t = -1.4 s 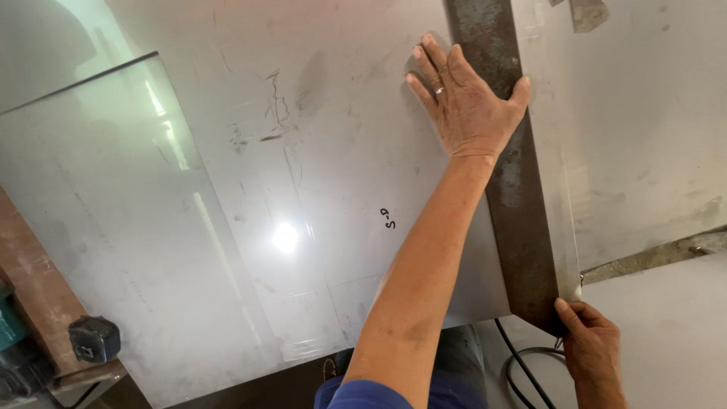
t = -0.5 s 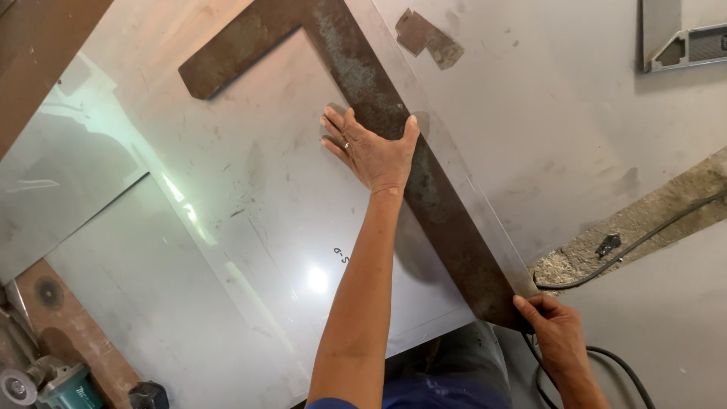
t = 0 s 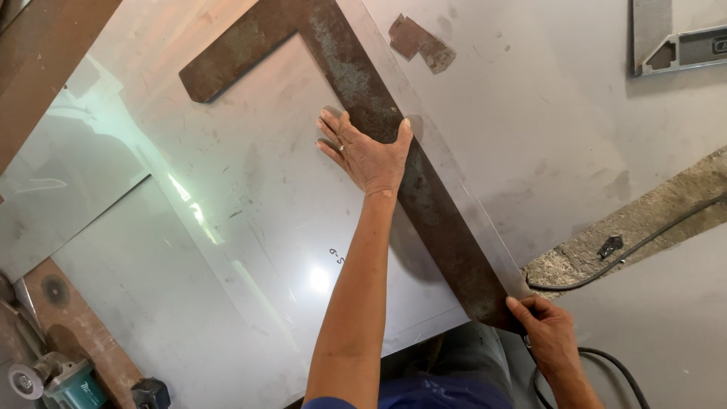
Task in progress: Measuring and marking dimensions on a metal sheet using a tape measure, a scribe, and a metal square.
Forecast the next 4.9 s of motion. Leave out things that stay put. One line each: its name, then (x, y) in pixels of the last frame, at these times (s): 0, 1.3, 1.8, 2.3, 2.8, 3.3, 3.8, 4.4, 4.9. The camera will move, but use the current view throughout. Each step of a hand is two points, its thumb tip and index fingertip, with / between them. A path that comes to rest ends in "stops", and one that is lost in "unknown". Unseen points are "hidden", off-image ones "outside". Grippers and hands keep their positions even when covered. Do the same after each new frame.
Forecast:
large rusty L-shaped metal square: (383, 125) (410, 118) (403, 115) (397, 114) (398, 113) (396, 108) (393, 107) (385, 110) (383, 102)
left hand: (408, 123)/(342, 111) (473, 287)/(471, 240) (476, 288)/(473, 242) (476, 292)/(472, 244) (476, 292)/(473, 242) (478, 290)/(473, 241) (479, 289)/(473, 239) (415, 117)/(358, 97) (399, 82)/(338, 73)
right hand: (512, 302)/(509, 310) (512, 284)/(508, 287) (516, 289)/(514, 293) (516, 290)/(516, 298) (517, 288)/(519, 298) (516, 288)/(515, 295) (519, 284)/(519, 296) (517, 274)/(514, 283) (520, 275)/(515, 284)

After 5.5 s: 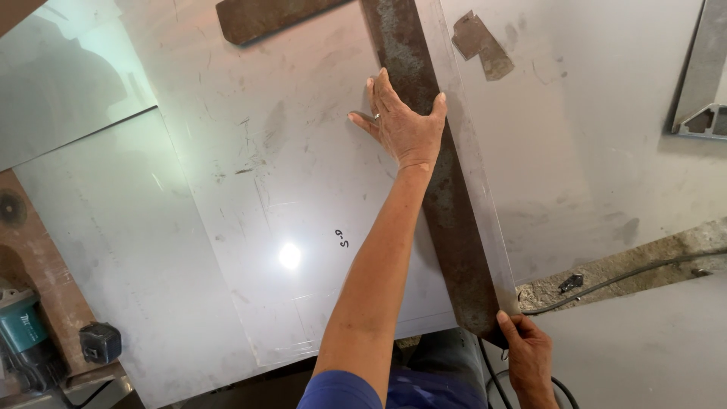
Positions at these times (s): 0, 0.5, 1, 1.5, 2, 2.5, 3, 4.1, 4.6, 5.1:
large rusty L-shaped metal square: (417, 114) (418, 111) (419, 108) (420, 132) (395, 145) (389, 138) (390, 134) (425, 156) (413, 151) (430, 138)
thin metal scribe: hidden hidden hidden (600, 301) (408, 19) outside outside (527, 216) (403, 7) (504, 234)
left hand: (442, 99)/(381, 71) (441, 96)/(383, 71) (456, 107)/(401, 68) (452, 209)/(424, 105) (424, 226)/(400, 126) (412, 230)/(397, 128) (416, 227)/(400, 125) (460, 232)/(428, 127) (444, 245)/(421, 142) (462, 219)/(441, 110)
right hand: (503, 315)/(496, 321) (508, 313)/(500, 319) (509, 312)/(503, 318) (594, 321)/(596, 292) (411, 30)/(397, 10) outside outside (534, 231)/(527, 206) (414, 12)/outside (521, 250)/(502, 210)

